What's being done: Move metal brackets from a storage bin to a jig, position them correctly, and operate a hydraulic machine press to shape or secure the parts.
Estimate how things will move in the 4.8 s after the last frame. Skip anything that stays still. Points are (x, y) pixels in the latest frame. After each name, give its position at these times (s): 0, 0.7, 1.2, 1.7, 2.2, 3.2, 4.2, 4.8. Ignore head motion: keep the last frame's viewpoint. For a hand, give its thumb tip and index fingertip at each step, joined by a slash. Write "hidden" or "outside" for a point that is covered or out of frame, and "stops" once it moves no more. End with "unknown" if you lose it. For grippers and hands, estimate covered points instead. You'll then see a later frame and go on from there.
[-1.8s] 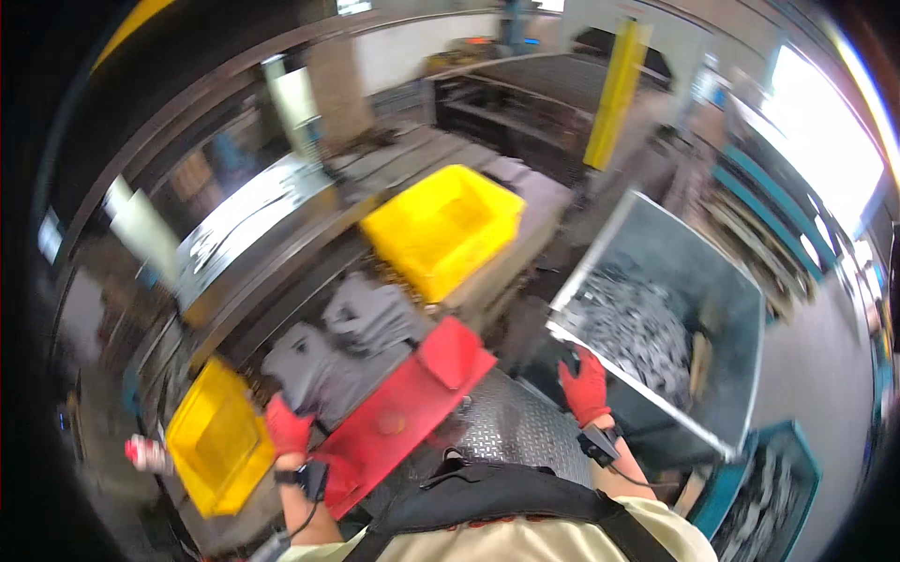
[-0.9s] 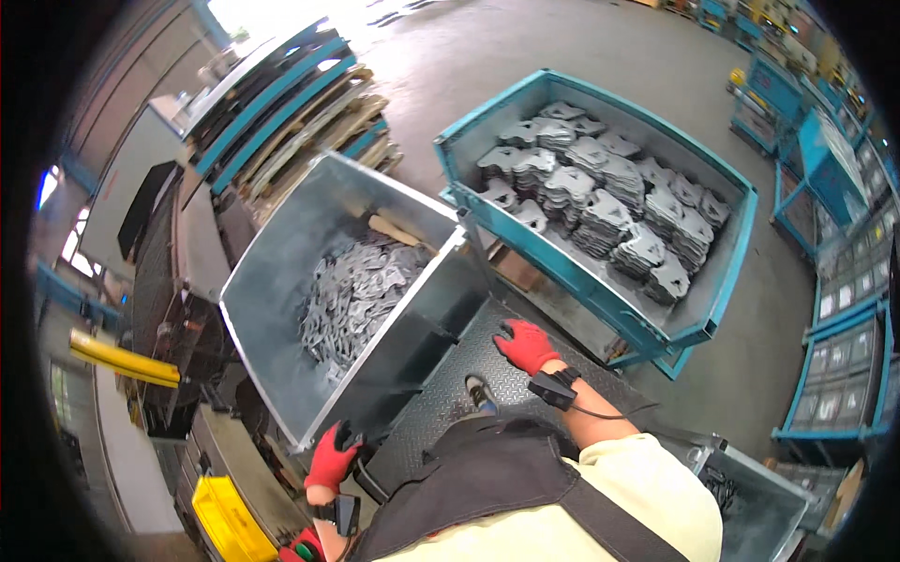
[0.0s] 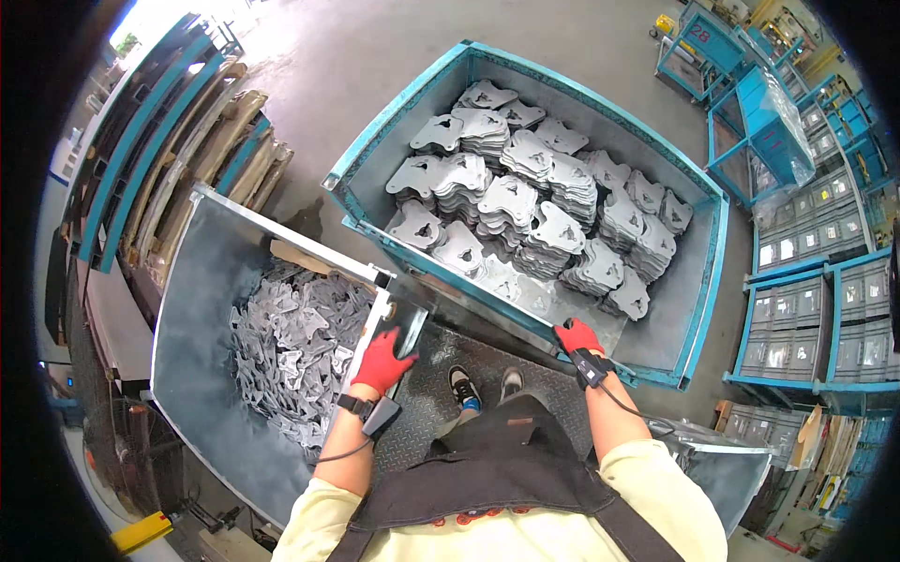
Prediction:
thick stack of grey metal brackets: hidden (521, 277) (525, 290) (536, 306) (548, 307) (543, 305) (542, 301) (545, 312)
left hand: (429, 356)/(412, 328) (413, 261)/(399, 257) stops
right hand: (568, 329)/(581, 327) (518, 292)/(526, 273) (535, 303)/(543, 287) (553, 305)/(557, 296) (559, 314)/(567, 303) (560, 314)/(566, 303) (530, 325)/(528, 312) (566, 310)/(565, 302)

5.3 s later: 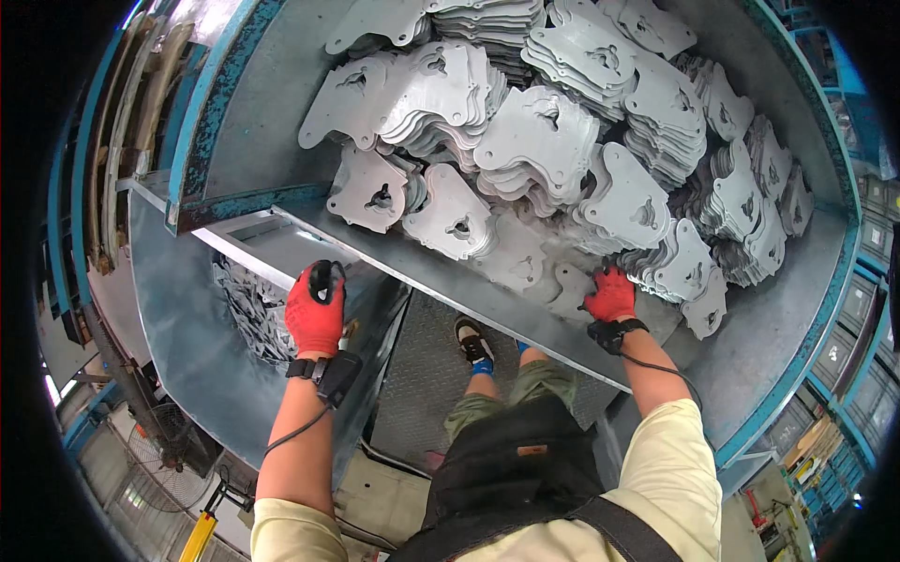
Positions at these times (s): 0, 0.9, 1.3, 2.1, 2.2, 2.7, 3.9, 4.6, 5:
thick stack of grey metal brackets: (571, 291) (537, 251) (524, 249) (507, 252) (507, 254) (534, 271) (448, 221) (449, 223) (456, 218)
right hand: (596, 295)/(603, 274) (534, 255)/(537, 227) (530, 257)/(538, 231) (515, 269)/(541, 239) (518, 270)/(543, 243) (550, 286)/(565, 257) (466, 245)/(502, 208) (471, 232)/(500, 209) (481, 226)/(510, 204)

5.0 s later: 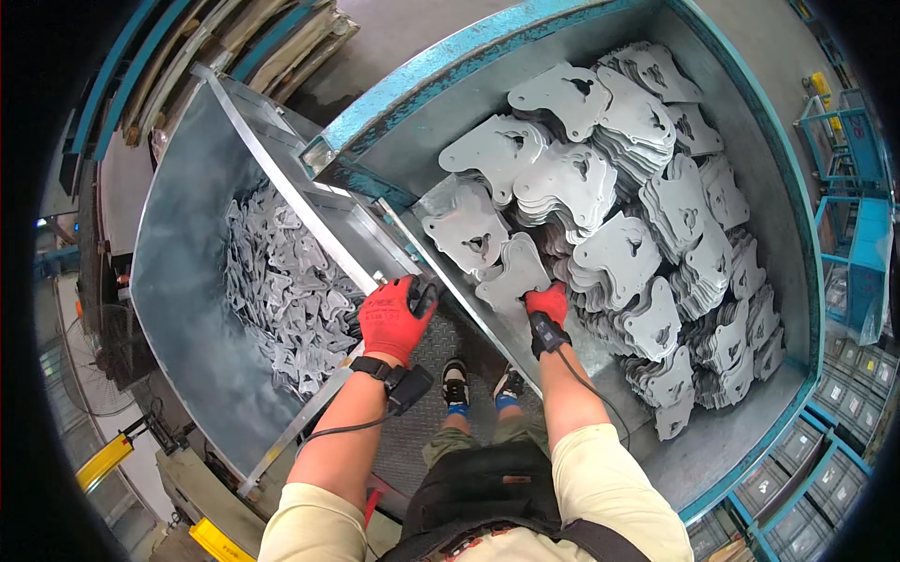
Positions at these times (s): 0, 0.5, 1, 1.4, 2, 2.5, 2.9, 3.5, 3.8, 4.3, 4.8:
thick stack of grey metal brackets: (515, 278) (518, 278) (518, 278) (524, 286) (531, 298) (559, 385) (451, 484) outside outside outside outside
left hand: (436, 303)/(419, 282) (442, 302)/(422, 282) (441, 299)/(420, 282) (443, 301)/(423, 282) (440, 303)/(420, 283) (441, 306)/(415, 263) (393, 494)/(387, 465) outside outside outside outside
right hand: (535, 295)/(562, 285) (539, 292)/(562, 285) (538, 292)/(559, 286) (541, 299)/(556, 294) (551, 319)/(547, 310) (575, 419)/(571, 410) (491, 514)/(483, 487) outside outside outside outside

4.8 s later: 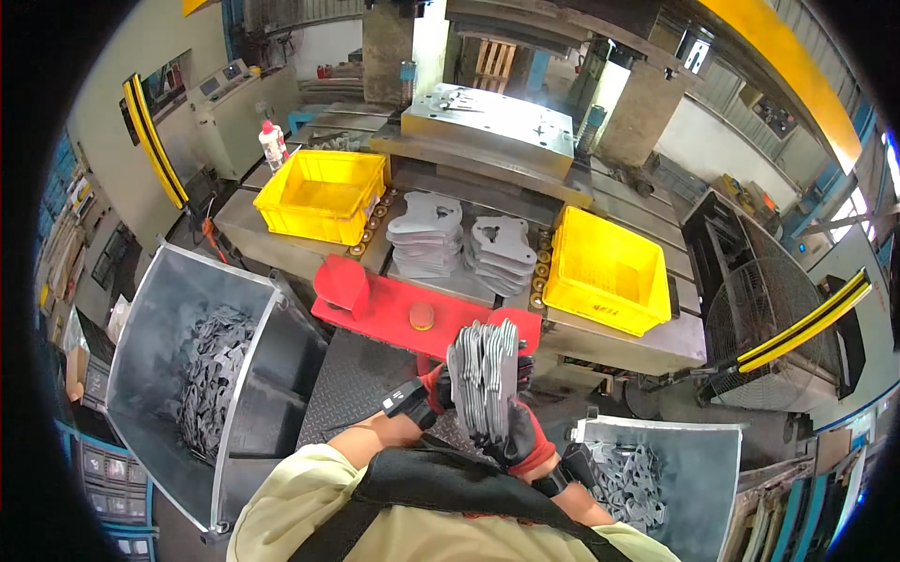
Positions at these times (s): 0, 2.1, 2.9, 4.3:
thick stack of grey metal brackets: (484, 379) (400, 174) (411, 164) (433, 259)
left hand: (480, 341)/(508, 339) (417, 236)/(399, 201) (418, 218)/(404, 198) (520, 456)/(536, 447)
right hand: (520, 403)/(491, 396) (445, 188)/(457, 181) (461, 182)/(477, 194) outside

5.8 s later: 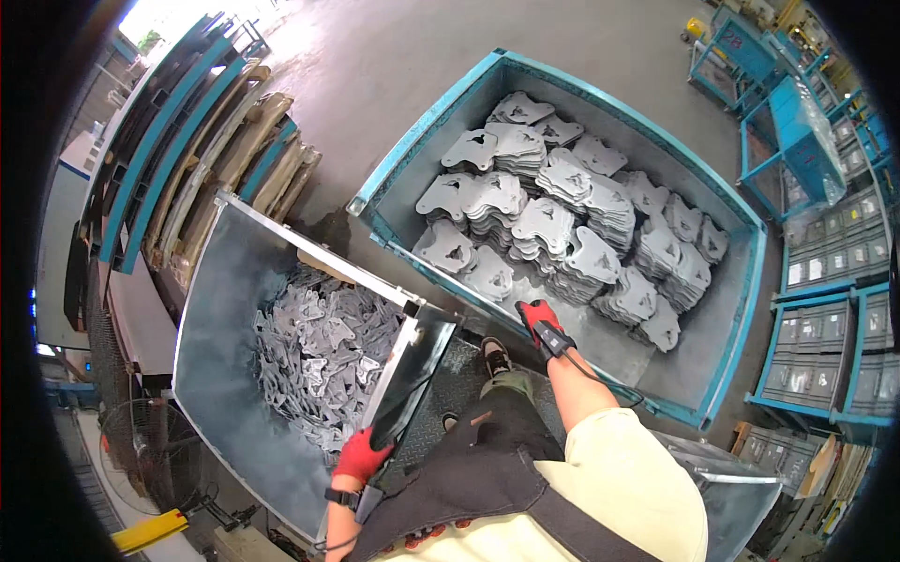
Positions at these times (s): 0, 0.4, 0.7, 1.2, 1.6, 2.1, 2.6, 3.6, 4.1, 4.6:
stack of grey metal brackets: (487, 274) (492, 270) (490, 275) (487, 280) (487, 277) (491, 290) (514, 293) outside outside outside
left hand: (398, 447)/(381, 426) (432, 432)/(418, 420) (445, 424)/(432, 415) (453, 417)/(442, 408) (457, 408)/(447, 399) (457, 402)/(447, 392) (447, 406)/(431, 393) outside outside outside
right hand: (525, 307)/(540, 307) (509, 288)/(530, 279) (505, 286)/(522, 270) (502, 291)/(514, 277) (502, 290)/(514, 276) (509, 297)/(525, 287) (525, 304)/(529, 297) outside outside outside

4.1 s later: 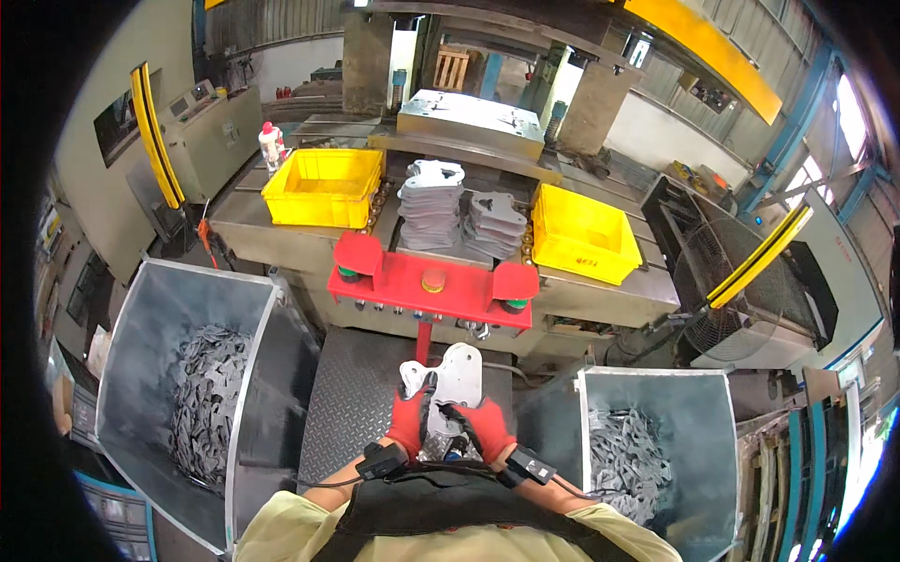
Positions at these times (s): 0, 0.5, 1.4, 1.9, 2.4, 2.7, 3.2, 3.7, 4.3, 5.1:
stack of grey metal brackets: (446, 386) (502, 303) (506, 205) (499, 188) stops
thin stack of grey metal brackets: hidden hidden hidden hidden (436, 176) (429, 179) (425, 171) (437, 149) (495, 158) (490, 194)
left hand: (437, 385)/(434, 378) (490, 294)/(489, 287) (505, 196)/(507, 190) (486, 163)/(494, 152) (427, 201)/(419, 173) (419, 205)/(410, 183) (417, 190)/(415, 167) (422, 166)/(429, 143) (488, 180)/(482, 159) (437, 209)/(437, 169)
right hand: (459, 407)/(467, 401) (524, 321)/(516, 320) (507, 209)/(494, 215) (509, 207)/(524, 187) (468, 199)/(475, 166) (442, 203)/(440, 172) (443, 193)/(437, 169) (455, 158)/(461, 131) (516, 145)/(504, 148) (506, 210)/(503, 172)

